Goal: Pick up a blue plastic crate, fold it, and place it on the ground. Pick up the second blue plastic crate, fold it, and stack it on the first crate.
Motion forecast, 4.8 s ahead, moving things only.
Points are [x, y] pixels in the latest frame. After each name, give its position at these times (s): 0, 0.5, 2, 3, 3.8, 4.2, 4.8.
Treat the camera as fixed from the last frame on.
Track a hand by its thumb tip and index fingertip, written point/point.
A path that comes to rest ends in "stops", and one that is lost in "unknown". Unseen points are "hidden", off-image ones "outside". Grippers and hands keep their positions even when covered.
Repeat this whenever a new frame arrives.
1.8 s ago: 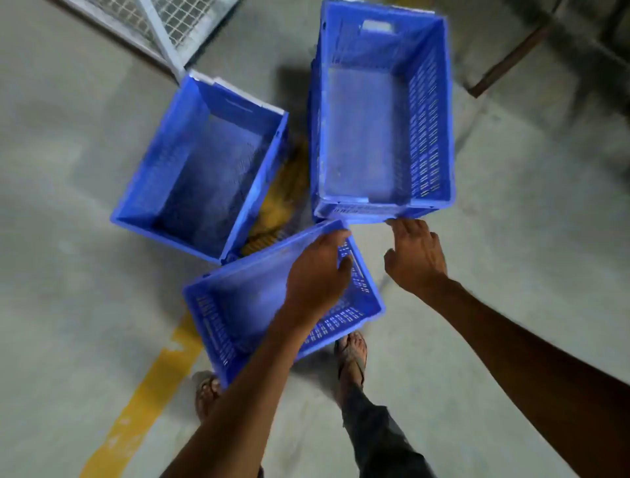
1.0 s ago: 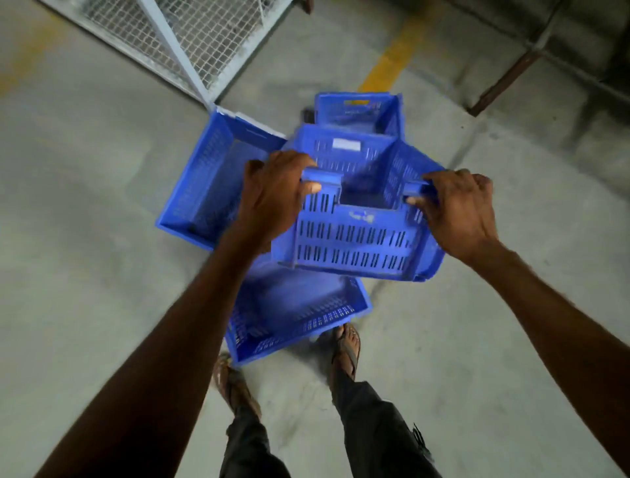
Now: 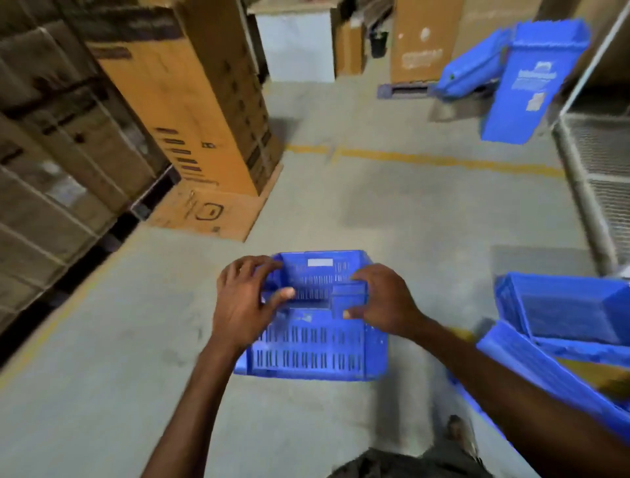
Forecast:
blue plastic crate: [311, 317] [145, 353] [12, 375] [62, 351] [62, 357] stops
left hand: [295, 291]/[284, 267] [119, 319]/[99, 309] outside [23, 399]/[31, 390] outside outside outside
right hand: [348, 320]/[354, 284] [129, 294]/[115, 278] outside [68, 349]/[63, 350] [15, 355]/[20, 352] outside outside

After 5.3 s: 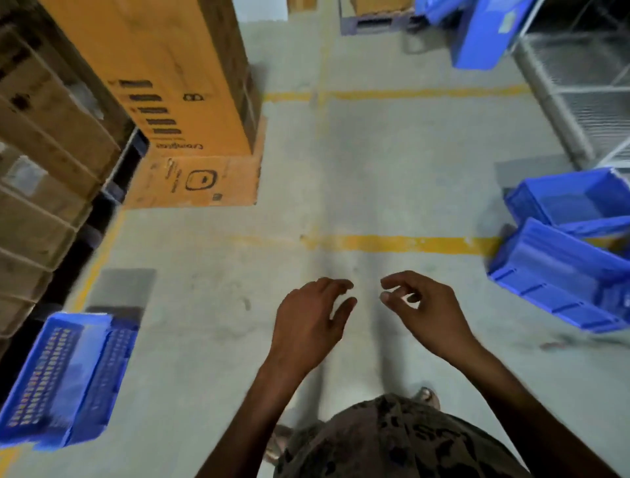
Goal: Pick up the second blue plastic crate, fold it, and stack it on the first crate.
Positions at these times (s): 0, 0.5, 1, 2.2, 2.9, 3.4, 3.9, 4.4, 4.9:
blue plastic crate: [563, 276] [563, 276] [563, 276] [589, 267] outside [548, 240] [353, 370] [213, 369] [63, 372]
left hand: [367, 295]/[363, 285] outside outside [572, 255]/[566, 251] outside [592, 180]/[581, 204] [396, 288]/[391, 314] [154, 342]/[158, 383] [40, 408]/[20, 406]
right hand: [395, 296]/[393, 288] outside outside [620, 283]/[622, 283] outside [588, 200]/[566, 185] [402, 308]/[376, 292] [228, 329]/[210, 315] [94, 361]/[67, 359]

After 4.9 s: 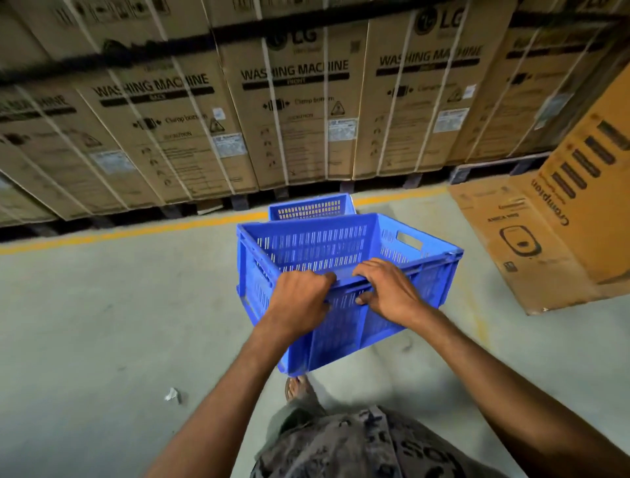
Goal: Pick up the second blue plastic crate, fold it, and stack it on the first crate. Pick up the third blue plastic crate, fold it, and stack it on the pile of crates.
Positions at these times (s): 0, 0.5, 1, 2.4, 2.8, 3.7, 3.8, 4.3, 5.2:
blue plastic crate: [345, 281] [304, 220] [312, 179] [291, 191] [285, 205] [283, 211] [284, 211] [285, 210] [212, 167]
left hand: [326, 297]/[324, 279] [275, 222]/[277, 209] [278, 206]/[271, 207] [249, 210]/[256, 199] [259, 206]/[269, 191] [262, 200]/[262, 194] [262, 200]/[262, 194] [264, 202]/[264, 195] [165, 217]/[178, 206]
right hand: [361, 304]/[360, 285] [335, 247]/[339, 234] [324, 199]/[320, 194] [260, 229]/[267, 229] [267, 230]/[269, 230] [266, 231]/[270, 227] [266, 231]/[271, 223] [269, 235]/[268, 231] [174, 251]/[191, 241]

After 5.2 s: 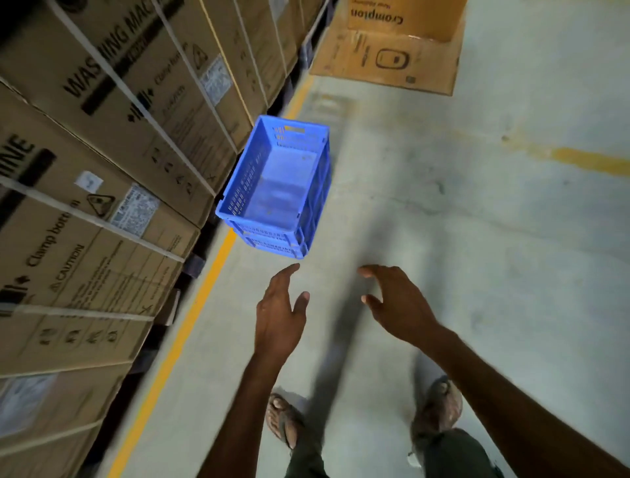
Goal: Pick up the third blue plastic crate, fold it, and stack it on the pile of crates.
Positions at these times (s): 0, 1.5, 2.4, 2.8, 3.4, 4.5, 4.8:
left hand: [304, 295]/[296, 268] outside outside outside outside outside outside
right hand: [368, 300]/[364, 271] outside outside outside outside outside outside

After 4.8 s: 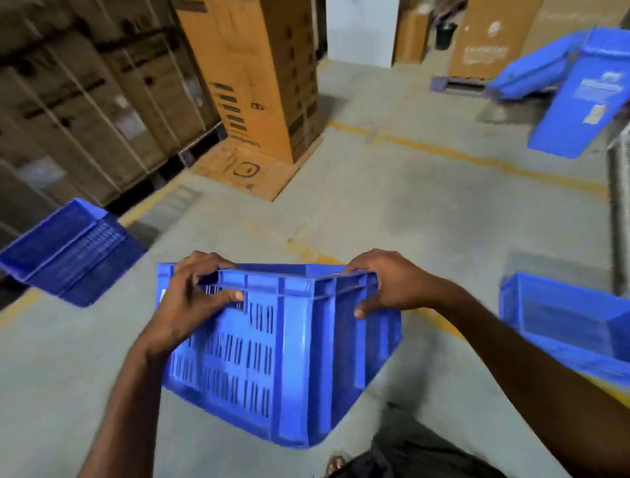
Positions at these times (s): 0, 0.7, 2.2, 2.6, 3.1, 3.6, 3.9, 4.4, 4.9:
blue plastic crate: [281, 340] [160, 249] outside outside outside [2, 221] [6, 225] outside outside
left hand: [250, 291]/[241, 276] [73, 259]/[66, 246] outside outside outside outside outside outside outside
right hand: [357, 320]/[345, 281] [172, 247]/[158, 234] outside outside outside [13, 233]/[15, 235] [21, 237]/[20, 238] outside outside

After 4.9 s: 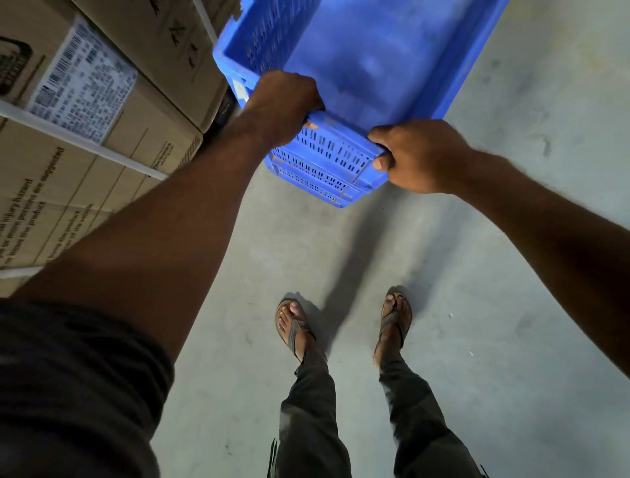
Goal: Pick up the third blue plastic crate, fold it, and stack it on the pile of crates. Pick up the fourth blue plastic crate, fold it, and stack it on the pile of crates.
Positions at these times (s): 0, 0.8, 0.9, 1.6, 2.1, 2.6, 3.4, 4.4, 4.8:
blue plastic crate: [359, 54] [359, 58] [377, 40] [457, 3] outside outside outside hidden hidden
left hand: [294, 110]/[303, 115] [301, 132]/[321, 119] [330, 152]/[348, 129] [439, 124]/[398, 148] [444, 115]/[415, 102] [449, 77]/[418, 90] outside unknown
right hand: [384, 156]/[389, 152] [382, 159]/[399, 155] [409, 135]/[412, 131] [470, 49]/[450, 48] [466, 55]/[433, 50] outside outside outside outside

